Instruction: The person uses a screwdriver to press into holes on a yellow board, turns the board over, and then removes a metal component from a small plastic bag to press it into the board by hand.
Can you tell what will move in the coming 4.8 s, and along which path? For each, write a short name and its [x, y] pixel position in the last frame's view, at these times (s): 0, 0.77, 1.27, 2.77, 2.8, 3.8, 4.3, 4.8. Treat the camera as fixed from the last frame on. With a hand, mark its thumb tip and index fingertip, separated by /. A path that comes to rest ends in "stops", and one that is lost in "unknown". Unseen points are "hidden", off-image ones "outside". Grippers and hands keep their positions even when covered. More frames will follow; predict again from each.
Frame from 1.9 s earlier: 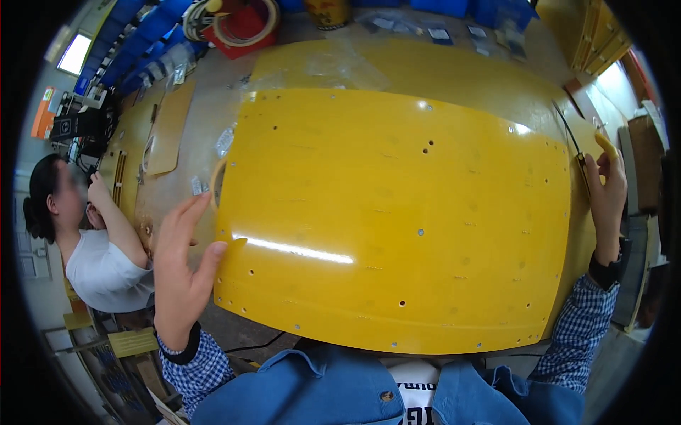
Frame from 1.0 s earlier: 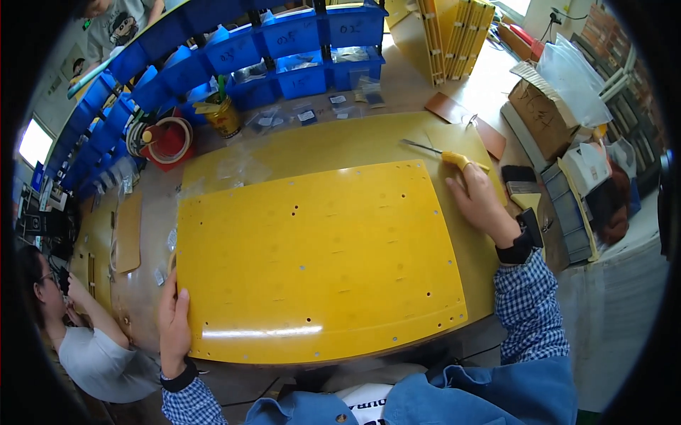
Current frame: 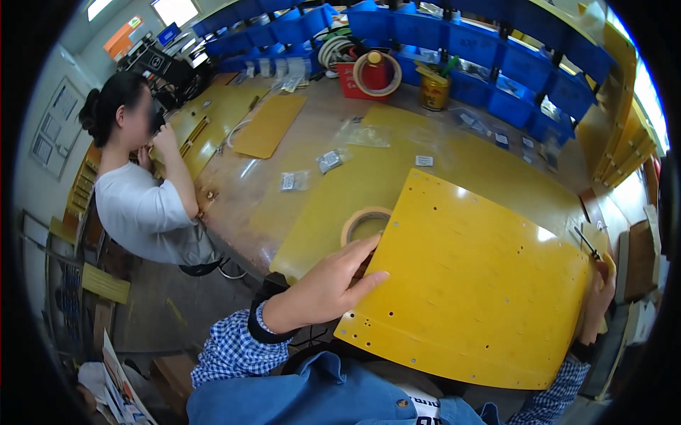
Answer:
small labeled plastic bag of metal pins: [330, 160] [330, 160] [334, 158] [321, 234] [338, 227] [450, 183] [443, 183] [458, 179]
left hand: [382, 278]/[384, 230] [245, 194]/[242, 170] [333, 162]/[323, 143] [301, 231]/[296, 224] [317, 224]/[312, 216] [463, 211]/[462, 172] [457, 203]/[471, 164] [460, 198]/[469, 162]
right hand: [598, 273]/[604, 256] [638, 282]/[641, 269] [658, 233]/[659, 219] [578, 244]/[572, 228] [565, 239]/[560, 221] [477, 189]/[475, 157] [484, 190]/[483, 160] [486, 188]/[482, 159]

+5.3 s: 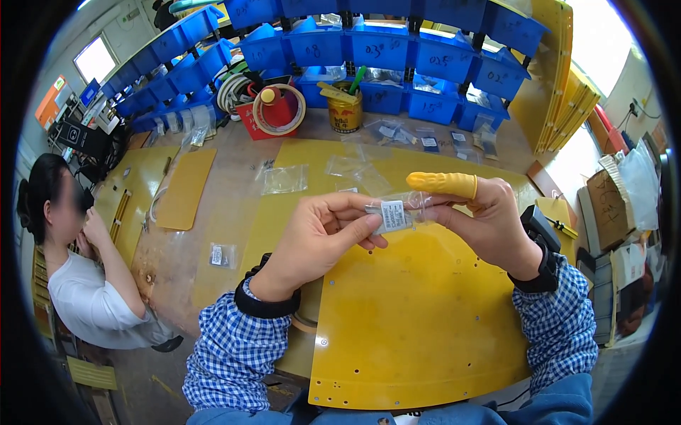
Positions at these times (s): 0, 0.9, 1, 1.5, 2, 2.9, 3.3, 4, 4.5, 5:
small labeled plastic bag of metal pins: [396, 215] [398, 221] [397, 219] [393, 222] [383, 207] [388, 220] [401, 203] [398, 210] [397, 217] [399, 227]
left hand: [376, 218]/[385, 207] [381, 226]/[391, 212] [381, 225]/[391, 211] [394, 243]/[398, 220] [388, 228]/[389, 211] [393, 237]/[395, 223] [383, 215]/[393, 191] [378, 213]/[393, 195] [387, 225]/[395, 215] [396, 242]/[395, 235]
right hand: [428, 210]/[412, 182] [426, 219]/[411, 194] [428, 216]/[414, 190] [430, 212]/[421, 194] [432, 212]/[420, 192] [428, 220]/[413, 201] [433, 208]/[424, 176] [433, 210]/[422, 183] [429, 214]/[416, 189] [421, 229]/[406, 201]

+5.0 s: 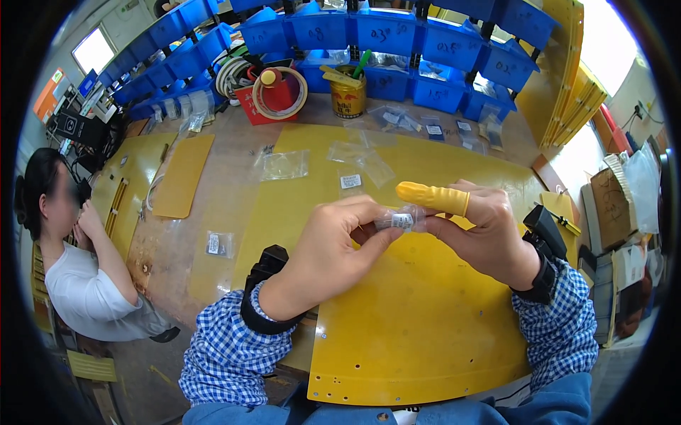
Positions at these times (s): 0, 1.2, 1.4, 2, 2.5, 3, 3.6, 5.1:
small labeled plastic bag of metal pins: [400, 220] [392, 235] [397, 235] [288, 233] [285, 237] [285, 237] hidden hidden
bundle of thin metal pins: hidden hidden hidden [413, 227] [395, 251] [401, 233] [381, 210] [356, 180]
left hand: [396, 234]/[395, 227] [402, 230]/[406, 227] [404, 229]/[406, 227] [291, 218]/[301, 213] [307, 214]/[308, 204] [389, 244]/[393, 230] [374, 227]/[380, 218] [351, 190]/[362, 183]
right hand: [422, 222]/[408, 193] [429, 228]/[422, 213] [435, 233]/[419, 213] [443, 224]/[426, 212] [416, 246]/[411, 224] [411, 242]/[400, 212] [398, 215]/[392, 181] [414, 287]/[407, 280]

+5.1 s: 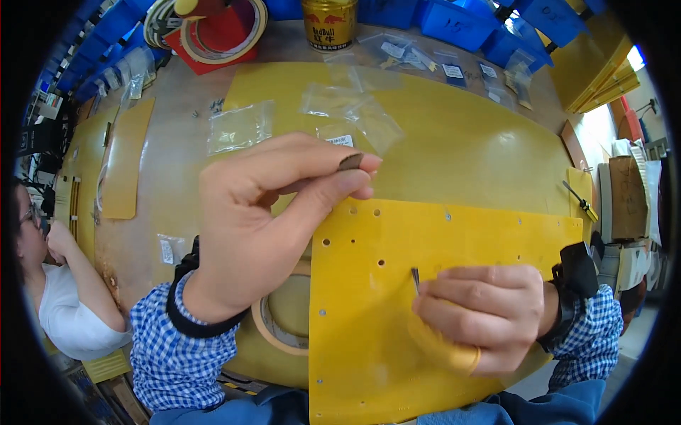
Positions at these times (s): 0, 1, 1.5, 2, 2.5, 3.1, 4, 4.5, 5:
bundle of thin metal pins: [350, 164] [378, 176] [384, 175] [385, 174] [385, 174] [385, 174] [364, 162] [280, 202] [244, 383]
small bunch of thin metal pins: [416, 279] [401, 267] [404, 284] [401, 255] [396, 281] [400, 261] [449, 307] [530, 299] [539, 344]
left hand: [342, 181]/[361, 167] [348, 192]/[364, 179] [353, 196]/[365, 179] [355, 196]/[366, 178] unknown
right hand: [440, 330]/[432, 320] [427, 312]/[413, 314] [429, 316]/[417, 315] [423, 309]/[410, 307] [427, 319]/[414, 318] [422, 308]/[407, 312] [471, 350]/[469, 328] [537, 315]/[542, 321] [549, 343]/[553, 352]

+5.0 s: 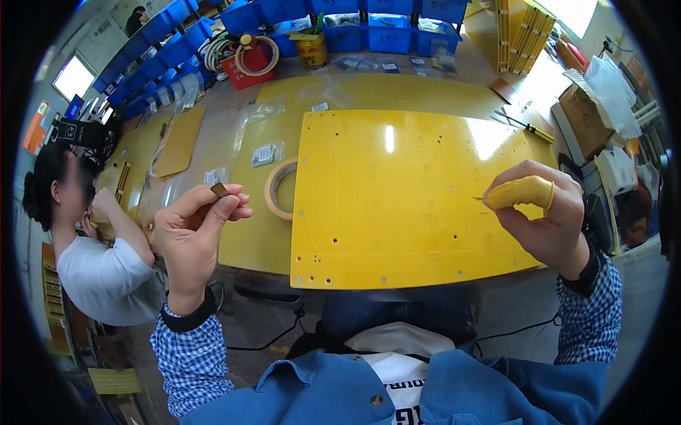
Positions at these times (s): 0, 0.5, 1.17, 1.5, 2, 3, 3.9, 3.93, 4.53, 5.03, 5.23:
bundle of thin metal pins: [219, 190] [251, 135] [228, 144] [227, 140] [303, 88] [330, 113] [329, 111] stops
small bunch of thin metal pins: [479, 199] [477, 136] [521, 141] [535, 148] [477, 147] [355, 156] [354, 155] [354, 155] [352, 151] [345, 153] [349, 158]
left hand: [231, 197]/[237, 187] [261, 146]/[266, 141] [239, 149]/[244, 141] [234, 146]/[243, 140] [294, 94]/[302, 86] [312, 124]/[319, 112] stops
right hand: [499, 204]/[500, 199] [497, 146]/[496, 138] [538, 151]/[539, 141] [549, 156]/[553, 146] [446, 76]/[438, 66] [366, 157]/[360, 165] [366, 153]/[360, 158] [366, 153]/[360, 159] [362, 152]/[357, 156] [358, 150]/[350, 154] [360, 159]/[353, 164]

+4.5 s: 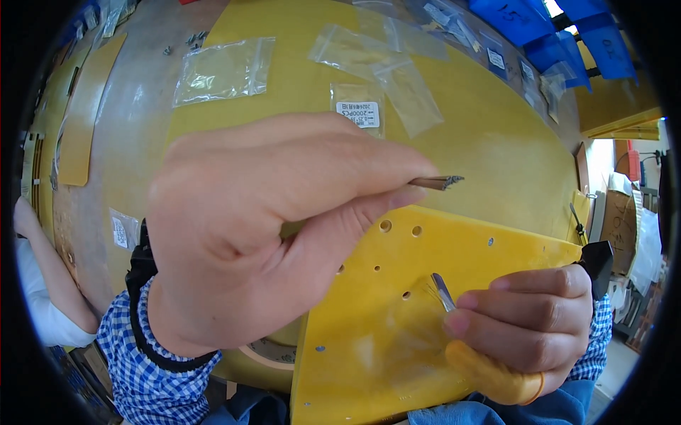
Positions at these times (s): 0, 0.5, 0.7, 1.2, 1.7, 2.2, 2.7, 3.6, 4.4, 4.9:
bundle of thin metal pins: [437, 183] [442, 173] [449, 177] [455, 181] [443, 186] [449, 184] [446, 184] [440, 184] [449, 182] [432, 184]
small bunch of thin metal pins: [443, 292] [437, 319] [434, 316] [441, 295] [445, 301] [448, 298] [450, 296] [448, 299] [454, 288] [463, 299]
right hand: [472, 348]/[459, 353] [472, 359]/[456, 364] [463, 366]/[449, 369] [457, 349]/[447, 352] [473, 352]/[459, 354] [479, 341]/[466, 349] [483, 344]/[468, 349] [478, 349]/[471, 355] [472, 346]/[459, 351] [482, 343]/[469, 349]

